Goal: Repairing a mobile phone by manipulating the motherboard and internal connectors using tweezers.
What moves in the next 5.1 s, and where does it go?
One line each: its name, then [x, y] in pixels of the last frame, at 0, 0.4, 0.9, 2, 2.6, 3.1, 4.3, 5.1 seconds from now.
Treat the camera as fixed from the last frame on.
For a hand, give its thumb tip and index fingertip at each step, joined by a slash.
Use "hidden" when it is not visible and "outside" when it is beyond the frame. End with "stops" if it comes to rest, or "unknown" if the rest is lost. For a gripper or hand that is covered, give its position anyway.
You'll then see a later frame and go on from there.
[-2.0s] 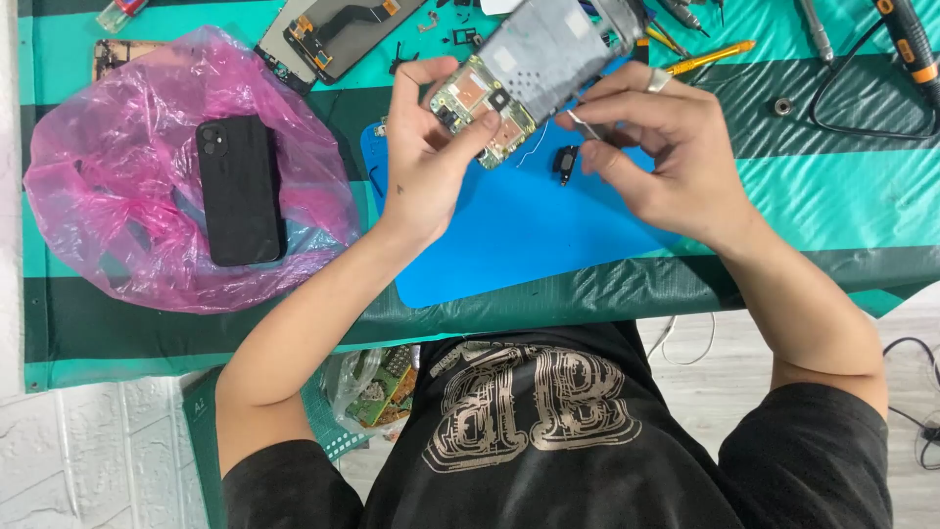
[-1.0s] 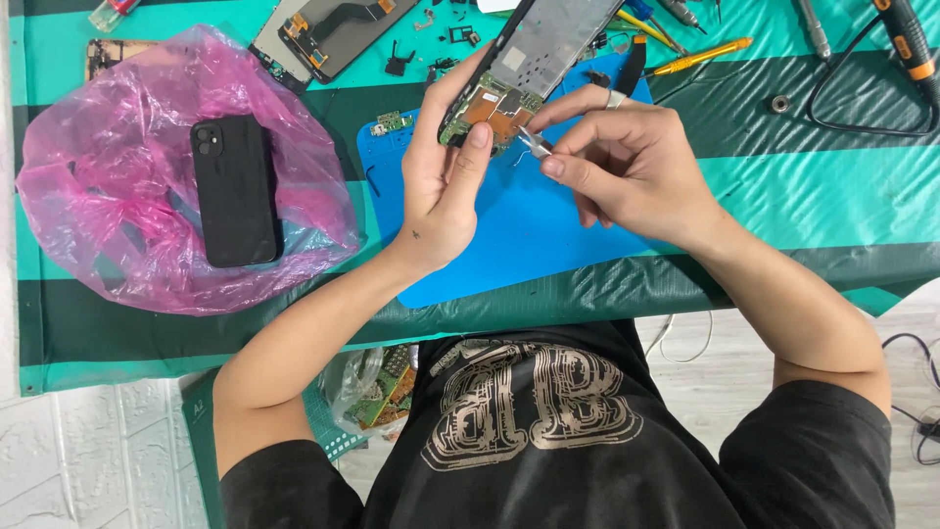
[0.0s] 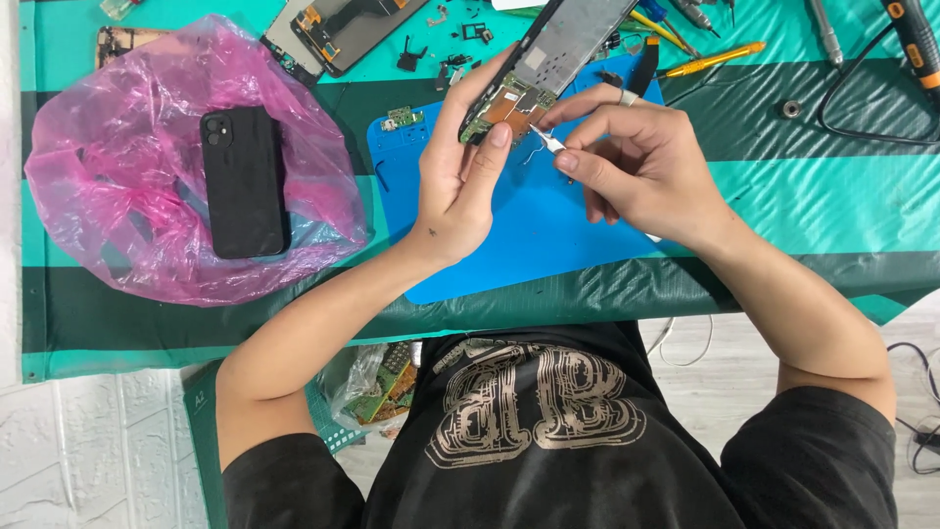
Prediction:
opened phone chassis with motherboard: [546, 56] [553, 56] [538, 58] [529, 51] [448, 76] [472, 81] [477, 68] [518, 53]
metal tweezers: [554, 144] [554, 145] [549, 144] [563, 148] [596, 130] [583, 135] [584, 142] [573, 145]
left hand: [502, 131]/[500, 59] [506, 132]/[507, 60] [497, 125]/[492, 57] [482, 119]/[471, 54] [526, 137]/[513, 115] [536, 153]/[531, 132] [534, 151]/[503, 96] [536, 146]/[471, 33]
right hand: [561, 154]/[563, 166] [559, 158]/[565, 169] [556, 161]/[557, 161] [553, 158]/[562, 131] [574, 131]/[584, 117] [573, 133]/[586, 130] [571, 139]/[586, 133] [565, 140]/[570, 139]

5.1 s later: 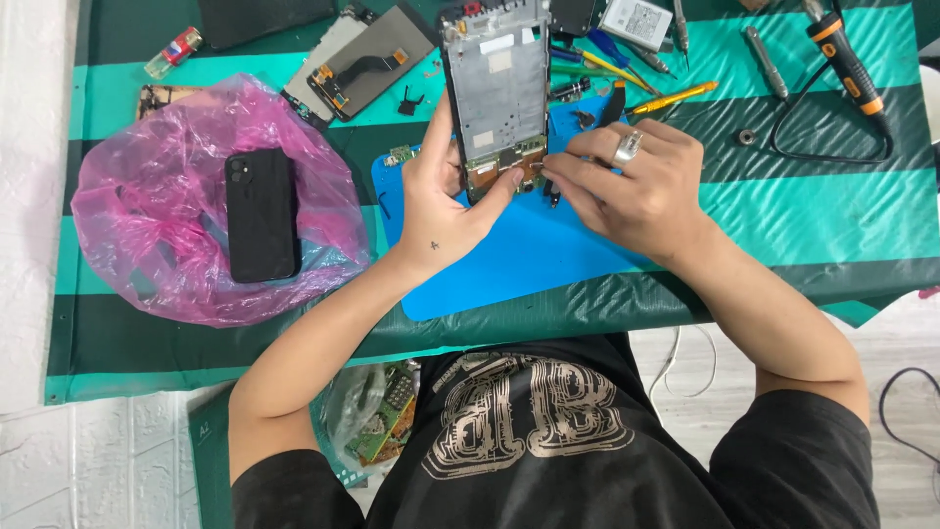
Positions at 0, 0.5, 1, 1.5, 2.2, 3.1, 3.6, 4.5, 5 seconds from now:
opened phone chassis with motherboard: [499, 96] [510, 95] [505, 95] [489, 94] [494, 123] [509, 74] [470, 123] [468, 138] [468, 133]
metal tweezers: [551, 169] [567, 166] [588, 162] [576, 166] [578, 166] [602, 211] [594, 156] [558, 170] [551, 170]
left hand: [520, 172]/[460, 81] [522, 176]/[467, 84] [520, 174]/[465, 81] [514, 166]/[450, 77] [509, 167]/[496, 91] [524, 171]/[485, 92] [533, 194]/[541, 191] [531, 193]/[530, 186] [528, 192]/[530, 183]
right hand: [543, 165]/[548, 164] [551, 163]/[558, 160] [558, 159]/[567, 158] [547, 166]/[561, 154] [550, 164]/[562, 149] [560, 165]/[574, 160] [596, 159]/[587, 114] [568, 164]/[562, 159] [567, 167]/[557, 163]

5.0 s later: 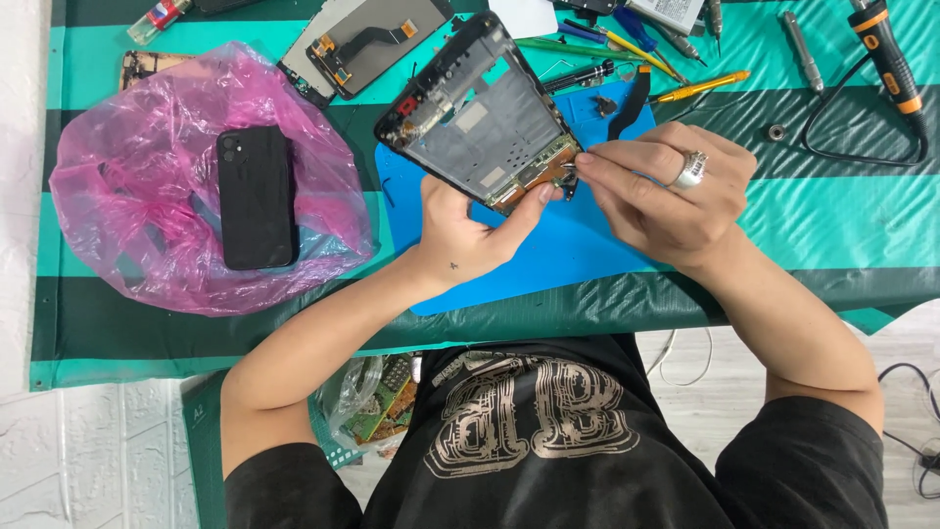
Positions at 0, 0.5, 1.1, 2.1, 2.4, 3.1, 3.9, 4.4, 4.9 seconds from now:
opened phone chassis with motherboard: [483, 122] [484, 124] [482, 125] [482, 208] [485, 211] [482, 216] [488, 222] [474, 207] [468, 190]
metal tweezers: [573, 168] [579, 173] [583, 168] [570, 175] [571, 174] [576, 176] [574, 176] [601, 164] [608, 169]
left hand: [546, 189]/[548, 179] [553, 202]/[555, 200] [556, 196]/[556, 191] [551, 198]/[530, 156] [554, 198]/[530, 159] [554, 195]/[531, 152] [560, 198]/[539, 162] [559, 204]/[545, 139] [547, 205]/[564, 158]
right hand: [591, 165]/[580, 160] [592, 176]/[591, 171] [591, 173]/[590, 162] [578, 178]/[576, 168] [577, 177]/[578, 167] [578, 175]/[576, 159] [577, 176]/[581, 170] [582, 170]/[587, 154] [573, 179]/[575, 169]

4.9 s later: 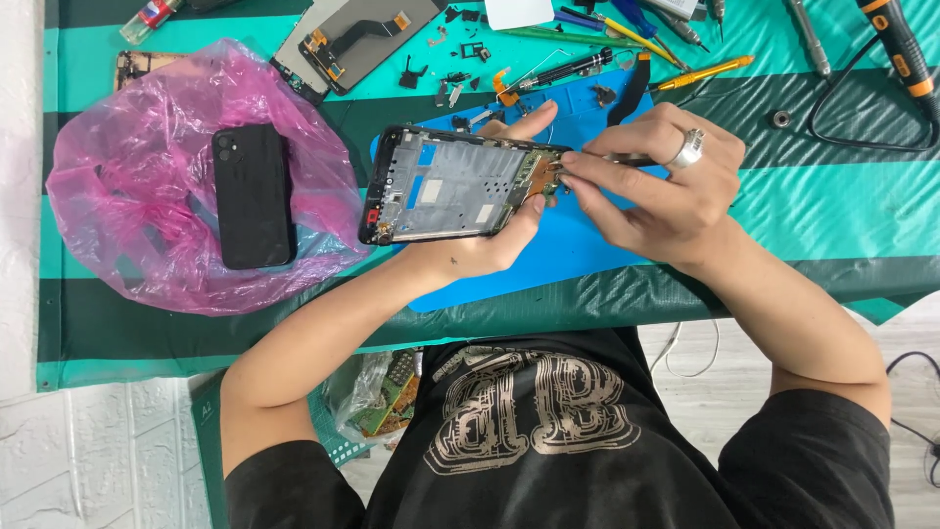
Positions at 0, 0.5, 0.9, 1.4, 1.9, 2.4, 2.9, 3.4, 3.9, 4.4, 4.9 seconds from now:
opened phone chassis with motherboard: [461, 185] [467, 187] [461, 170] [460, 175] [452, 150] [453, 153] [459, 153] [455, 151] [454, 155] [459, 152] [461, 152]
metal tweezers: [602, 160] [590, 162] [560, 167] [585, 170] [584, 170] [584, 170] [568, 178] [582, 173] [582, 179] [580, 173] [593, 177]
left hand: [542, 199]/[559, 150] [540, 188]/[565, 150] [542, 189]/[550, 112] [545, 211]/[573, 160] [541, 203]/[561, 137] [532, 201]/[561, 145] [542, 201]/[564, 124] [542, 204]/[559, 132] [541, 202]/[556, 117] [541, 202]/[561, 128] [545, 204]/[563, 135]

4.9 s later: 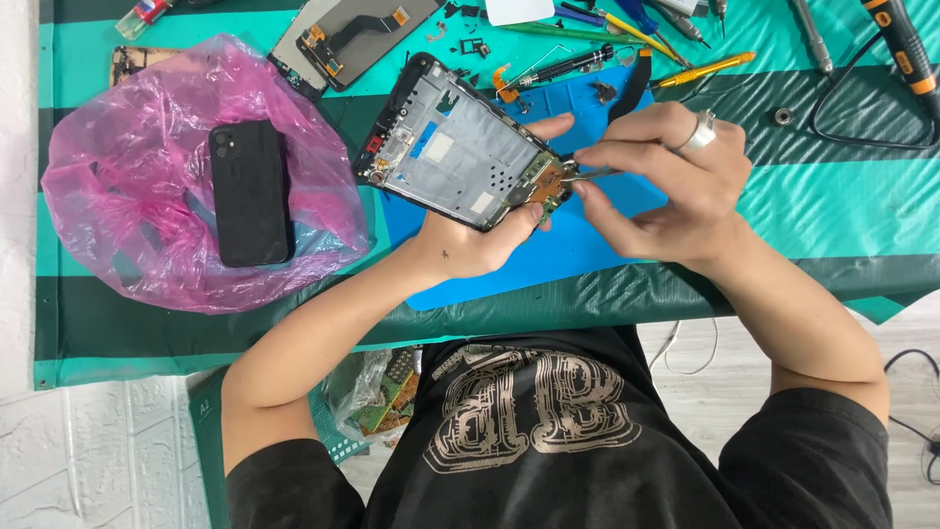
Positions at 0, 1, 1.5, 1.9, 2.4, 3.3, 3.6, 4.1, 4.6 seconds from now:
opened phone chassis with motherboard: [460, 150] [459, 148] [461, 152] [462, 152] [460, 152] [459, 155] [459, 154] [460, 148] [402, 88]
metal tweezers: [593, 175] [589, 169] [576, 175] [568, 172] [579, 170] [592, 168] [597, 168] [618, 159] [617, 131]
left hand: [545, 203]/[563, 132] [543, 202]/[560, 149] [544, 202]/[565, 160] [541, 200]/[548, 203] [537, 202]/[543, 214] [541, 198]/[554, 174] [543, 202]/[558, 150] [546, 193]/[555, 128] [488, 114]/[472, 60]
right hand: [575, 171]/[584, 159] [570, 166]/[575, 165] [570, 171]/[572, 166] [567, 168]/[571, 162] [566, 165]/[572, 168] [565, 164]/[571, 162] [565, 164]/[573, 161] [583, 151]/[591, 143] [607, 130]/[607, 125]

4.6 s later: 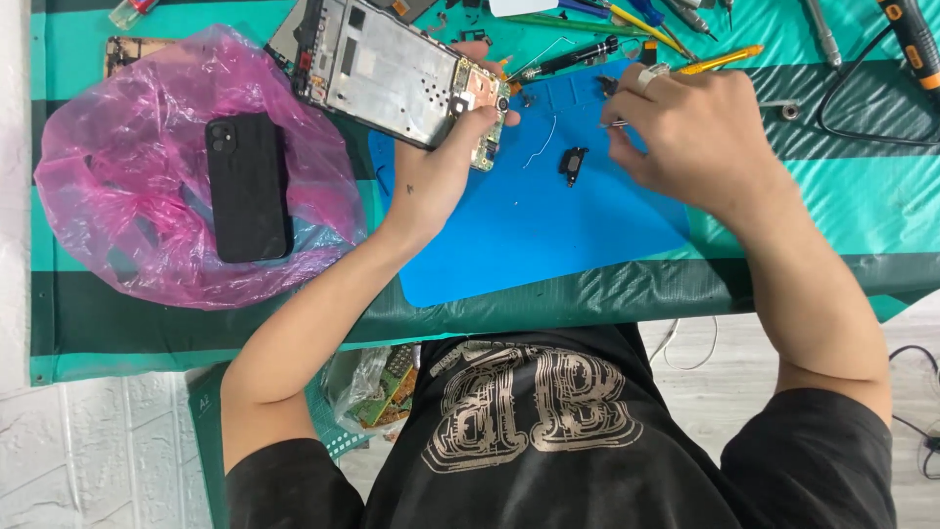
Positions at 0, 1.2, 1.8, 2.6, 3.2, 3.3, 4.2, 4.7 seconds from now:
opened phone chassis with motherboard: [402, 78] [465, 134] [470, 167] [486, 232] [490, 235] [487, 233] [496, 228] [488, 221]
metal tweezers: [623, 123] [597, 147] [581, 151] [558, 179] [555, 184] [556, 187] [555, 174] [569, 177]
left hand: [491, 105]/[475, 49] [556, 174]/[559, 118] [561, 175]/[557, 114] [572, 212]/[535, 175] [568, 211]/[536, 179] [570, 211]/[536, 175] [566, 195]/[542, 171] [570, 200]/[534, 158]
right hand: [612, 122]/[613, 117] [576, 148]/[590, 129] [575, 152]/[582, 140] [556, 192]/[563, 177] [555, 187]/[564, 178] [550, 187]/[562, 181] [555, 180]/[564, 171] [552, 173]/[567, 176]

